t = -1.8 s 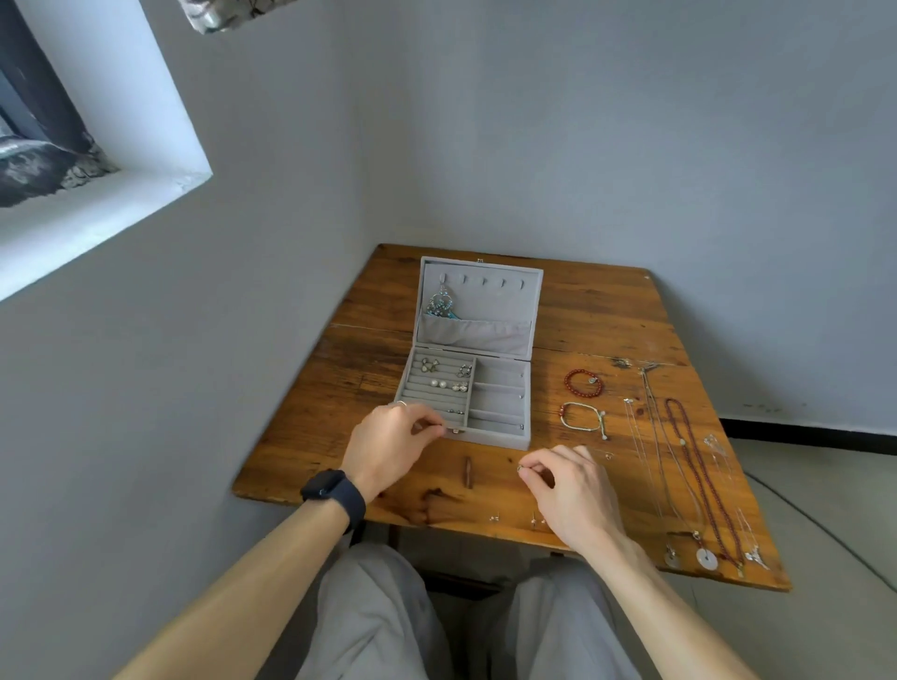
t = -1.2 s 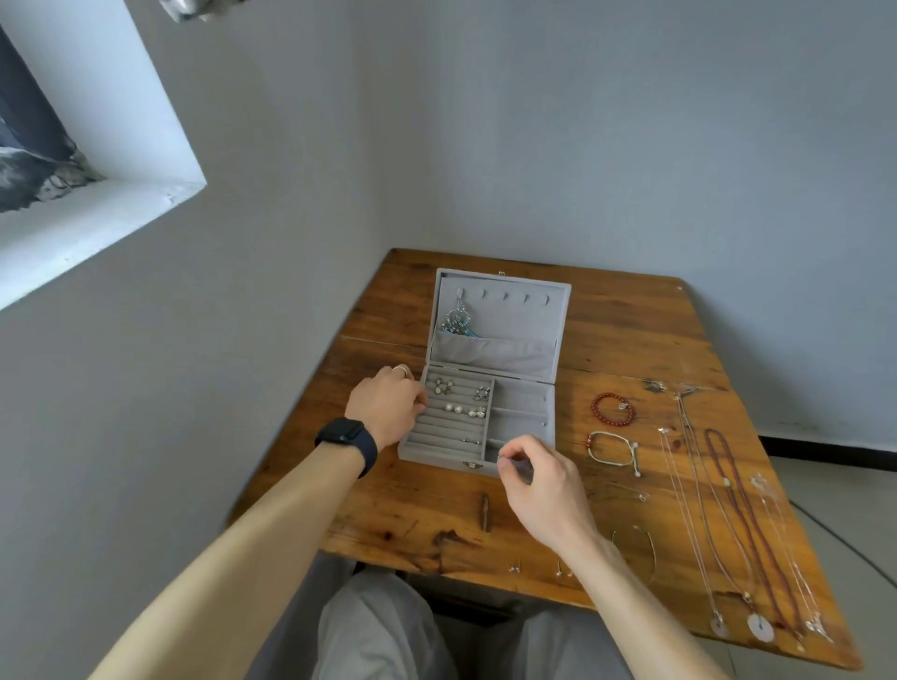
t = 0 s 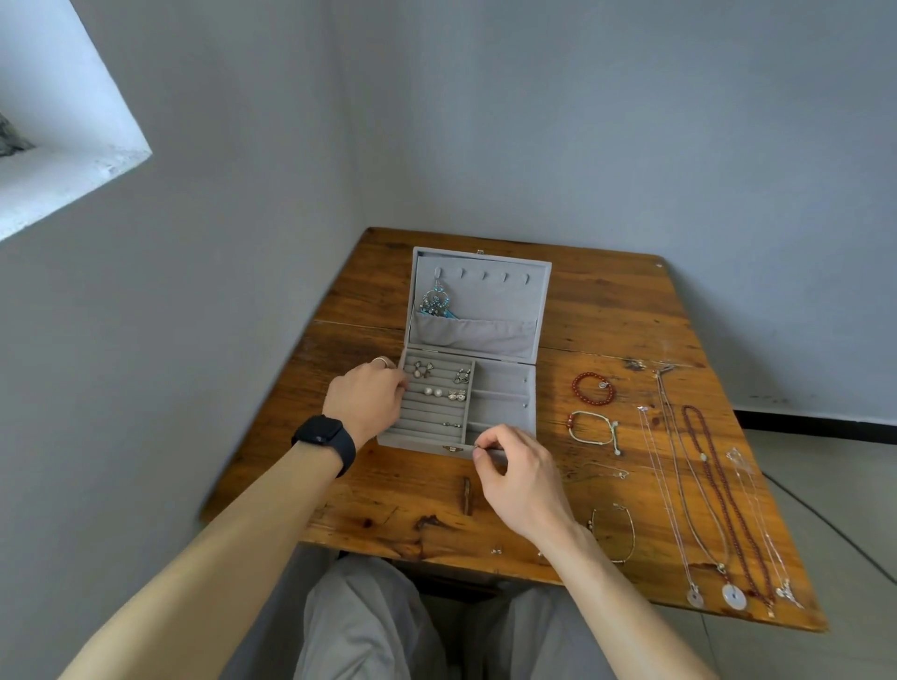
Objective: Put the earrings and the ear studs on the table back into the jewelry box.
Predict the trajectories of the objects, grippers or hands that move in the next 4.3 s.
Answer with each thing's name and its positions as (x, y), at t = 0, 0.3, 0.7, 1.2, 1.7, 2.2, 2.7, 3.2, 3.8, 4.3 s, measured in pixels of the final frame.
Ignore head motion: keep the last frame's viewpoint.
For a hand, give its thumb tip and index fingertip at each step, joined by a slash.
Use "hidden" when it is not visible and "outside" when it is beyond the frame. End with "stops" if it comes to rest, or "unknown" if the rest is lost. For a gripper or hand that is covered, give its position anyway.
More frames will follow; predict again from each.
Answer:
small pearl ear stud: (475, 446) (466, 422) (421, 383) (409, 387) stops
small silver ear stud: (540, 554) (540, 554) (540, 554) (540, 554) (540, 554) (540, 554) (540, 554) (540, 554) (540, 554) (527, 516)
left hand: (400, 383)/(407, 381) (393, 410)/(401, 389) (388, 413)/(399, 389) (386, 412)/(398, 389) (386, 412)/(396, 388) (384, 414)/(395, 387) (385, 415)/(397, 392) (384, 413)/(387, 382) (535, 552)/(533, 523) (526, 516)/(524, 510)
right hand: (477, 450)/(478, 447) (469, 427)/(465, 422) (417, 379)/(417, 375) (402, 385)/(404, 378) (406, 382)/(406, 379) (419, 391)/(414, 378) (418, 396)/(414, 380) (492, 447)/(482, 428) (559, 572)/(563, 547) (558, 565)/(560, 549)

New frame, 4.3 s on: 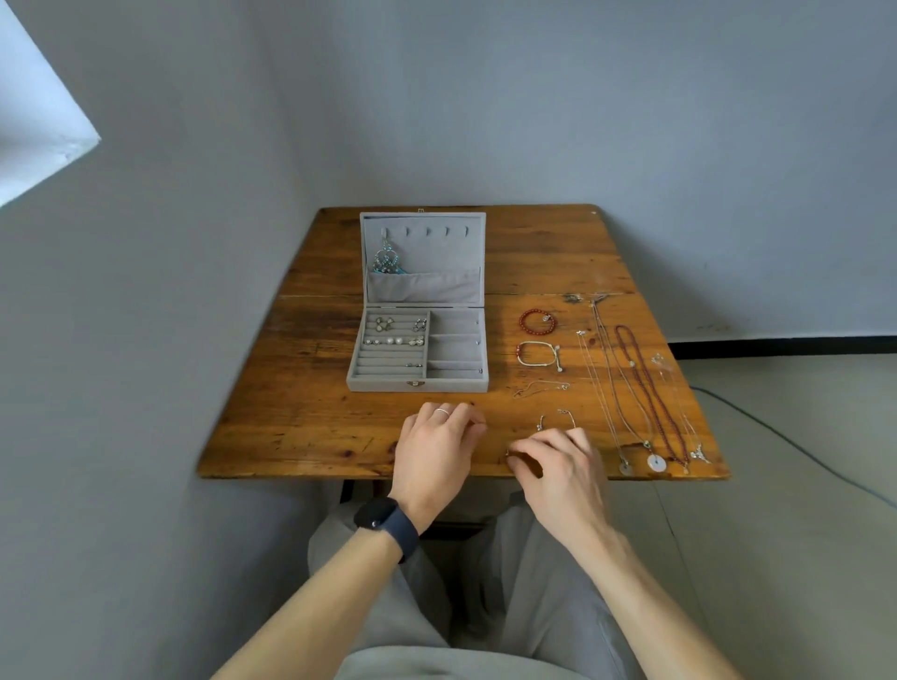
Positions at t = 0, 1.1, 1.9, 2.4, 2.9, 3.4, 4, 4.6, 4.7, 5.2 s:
small silver ear stud: (481, 425) hidden hidden hidden (357, 363) (364, 363) stops
small silver ear stud: (509, 453) (384, 348) (357, 361) (363, 369) stops
left hand: (478, 422)/(477, 420) (311, 400)/(318, 397) (316, 404)/(320, 399) (317, 401)/(323, 395) (357, 361)/(358, 358) (363, 357)/(364, 360) (359, 362)/(363, 359) (363, 383)/(362, 357) (365, 384)/(363, 358) (361, 407)/(353, 380)
right hand: (512, 462)/(513, 449) (389, 353)/(390, 350) (362, 358)/(364, 356) (397, 357)/(397, 351) (429, 389)/(448, 349) (430, 391)/(451, 349) (431, 391)/(453, 350) (430, 392)/(452, 350) (429, 393)/(451, 351) (427, 405)/(446, 362)

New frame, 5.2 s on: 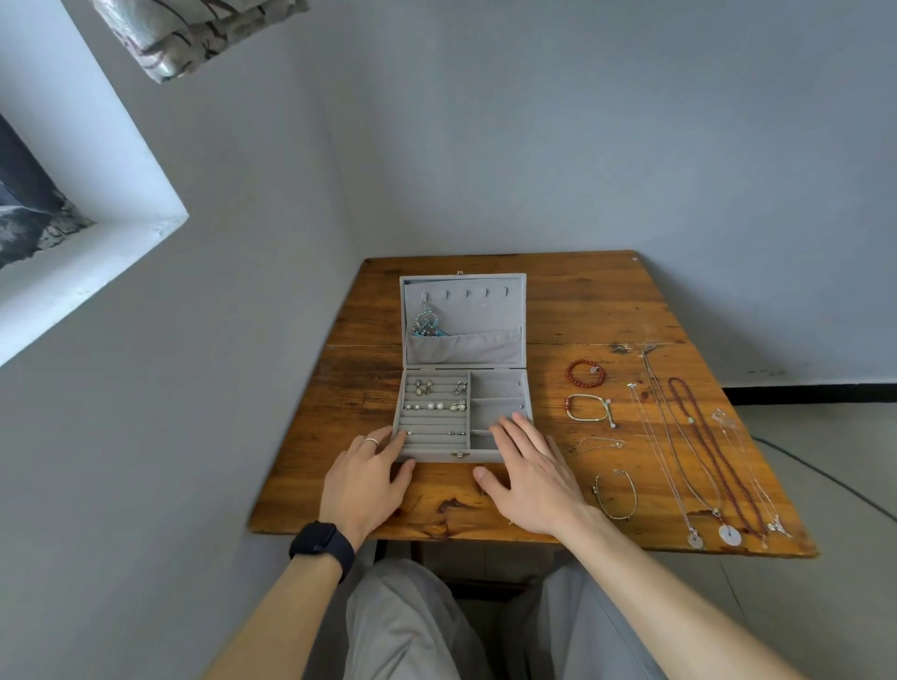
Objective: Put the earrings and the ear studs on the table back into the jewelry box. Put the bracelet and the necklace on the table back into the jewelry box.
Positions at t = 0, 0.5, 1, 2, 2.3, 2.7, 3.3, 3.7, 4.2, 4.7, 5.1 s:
pale bracelet with a few red beads: (589, 409) (589, 409) (589, 409) (589, 409) (589, 409) (589, 409) (589, 409) (589, 409) (586, 410) (510, 386) (496, 376)
red bead bracelet: (586, 373) (586, 373) (586, 373) (586, 373) (586, 373) (586, 373) (586, 373) (586, 373) (585, 372) (586, 376) (566, 390)
left hand: (409, 463)/(401, 434) (430, 449)/(417, 413) (524, 434)/(525, 423) (511, 402)/(518, 395) (510, 403)/(517, 398) (510, 401)/(519, 395) (510, 403)/(518, 398) (511, 399)/(522, 377) (570, 407)/(572, 408) (506, 364)/(511, 368) (494, 349)/(496, 353)
right hand: (478, 463)/(495, 416) (481, 462)/(494, 418) (533, 454)/(526, 430) (534, 452)/(525, 444) (533, 454)/(524, 443) (531, 454)/(523, 442) (534, 453)/(524, 443) (576, 435)/(567, 411) (589, 380)/(585, 371) (597, 364)/(592, 364) (583, 393)/(577, 389)

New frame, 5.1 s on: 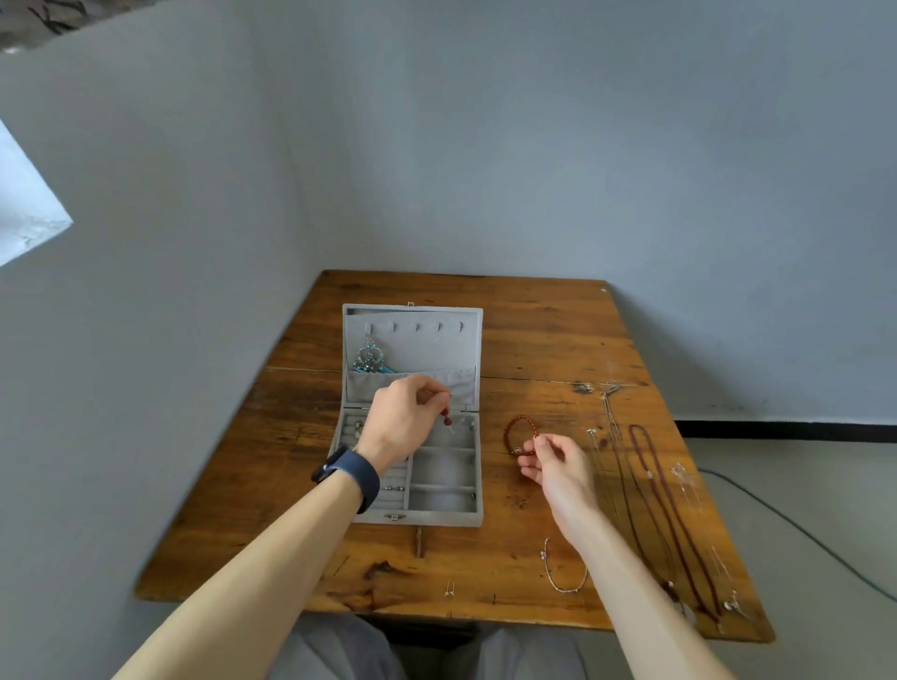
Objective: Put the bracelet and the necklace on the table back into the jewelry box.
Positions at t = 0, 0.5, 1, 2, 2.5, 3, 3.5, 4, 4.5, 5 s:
red bead bracelet: (521, 436) (519, 438) (513, 419) (452, 428) (446, 433) stops
thin silver bracelet: (563, 565) (563, 565) (563, 565) (563, 565) (563, 565) (563, 565) (563, 565) (563, 565) (554, 588) (451, 462)
left hand: (443, 390)/(446, 394) (425, 417)/(435, 408) (417, 480)/(423, 460) (426, 493)/(417, 458) (424, 494)/(416, 457) (425, 494)/(417, 458) (421, 493)/(419, 451) (357, 568)/(347, 518) (353, 584)/(346, 537) (353, 584)/(346, 538)
right hand: (540, 441)/(534, 436) (535, 434)/(530, 430) (517, 407)/(511, 406) (466, 427)/(468, 411) (480, 422)/(473, 410) (470, 422)/(466, 418) (530, 488)/(525, 476) (531, 634)/(550, 578) (552, 631)/(548, 621) (456, 446)/(452, 451)

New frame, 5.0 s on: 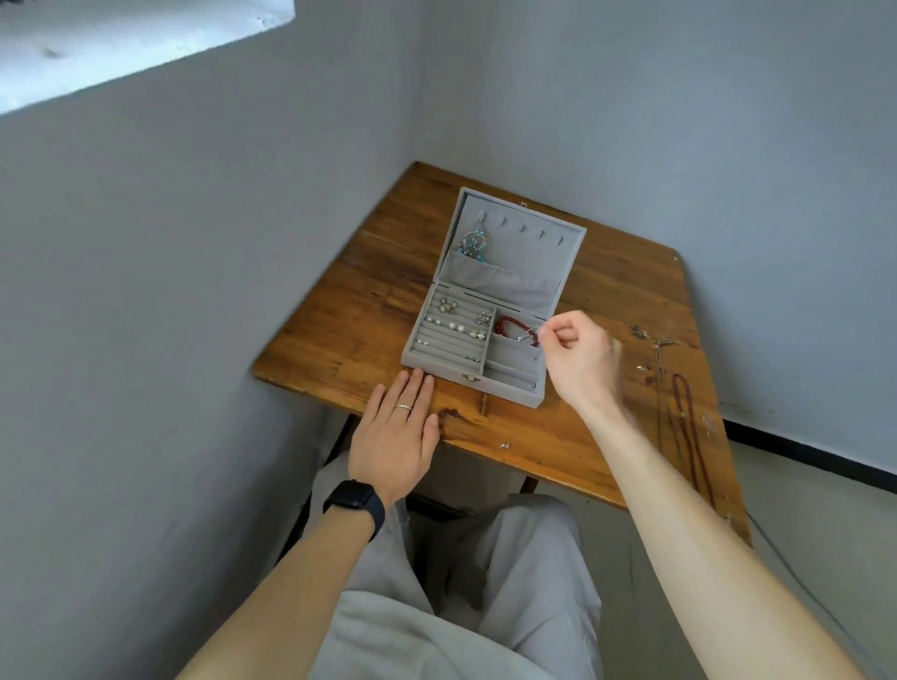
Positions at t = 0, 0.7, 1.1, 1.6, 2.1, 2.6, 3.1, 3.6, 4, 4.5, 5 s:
thin silver bracelet: (533, 344) (515, 353) stops
silver chain necklace with pendant: (646, 400) (646, 400) (646, 400) (646, 400) (646, 400) (644, 437) (643, 486) (641, 519) (632, 531) (611, 511) (572, 464)
left hand: (429, 413)/(422, 382) (426, 413)/(419, 381) (426, 413)/(419, 381) (441, 412)/(435, 372) (622, 508)/(627, 459) (630, 502)/(630, 464) (658, 531)/(643, 542) (653, 533)/(646, 540) (642, 533)/(638, 547) (640, 429)/(639, 450) (576, 386)/(587, 391)
right hand: (549, 327)/(544, 331) (532, 356)/(532, 357) (528, 362)/(526, 358) (594, 421)/(593, 412) (660, 509)/(668, 502) (650, 508)/(652, 509) (657, 561)/(660, 563) (660, 613)/(662, 617) (666, 638)/(669, 641) (671, 655)/(671, 656) (627, 588)/(627, 590)

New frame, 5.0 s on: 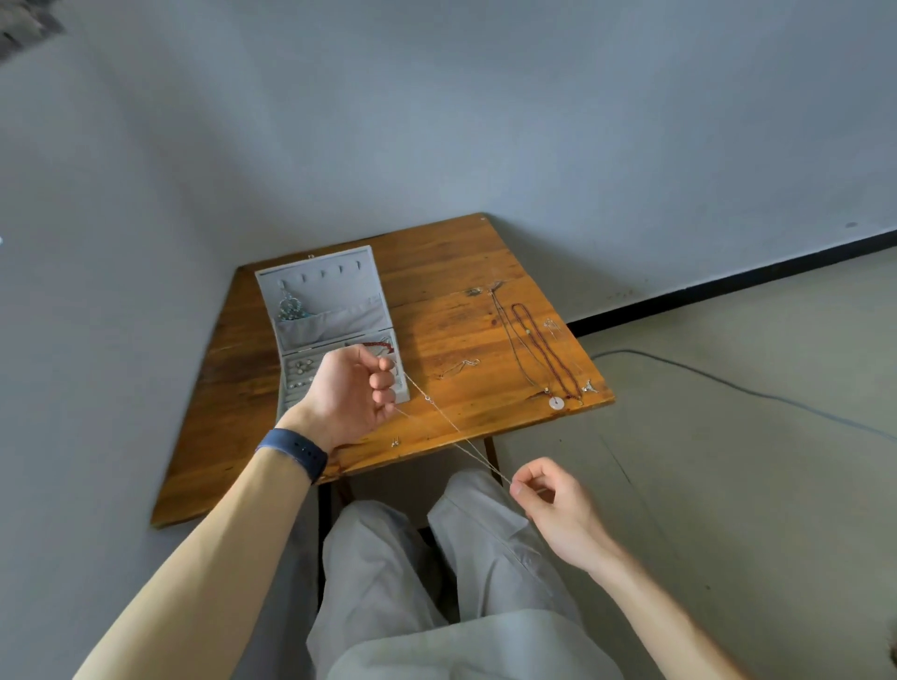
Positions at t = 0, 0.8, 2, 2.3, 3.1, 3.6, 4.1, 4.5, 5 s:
silver chain necklace with pendant: (442, 423) (399, 470) (361, 421) (355, 415) (351, 409) (363, 435) (365, 429) (359, 414) (373, 368)
left hand: (381, 368)/(383, 368) (360, 464)/(364, 481) (321, 374)/(326, 385) (293, 373)/(296, 381) (262, 394)/(259, 402) (310, 407)/(330, 409) (300, 388)/(307, 402) (296, 360)/(308, 370) (319, 294)/(325, 308)
right hand: (515, 486)/(514, 487) (470, 460)/(468, 462) (421, 439)/(414, 408) (413, 437)/(415, 408) (425, 435)/(427, 423) (428, 447)/(432, 436) (433, 454)/(437, 442) (428, 455)/(428, 438) (427, 424)/(420, 416)

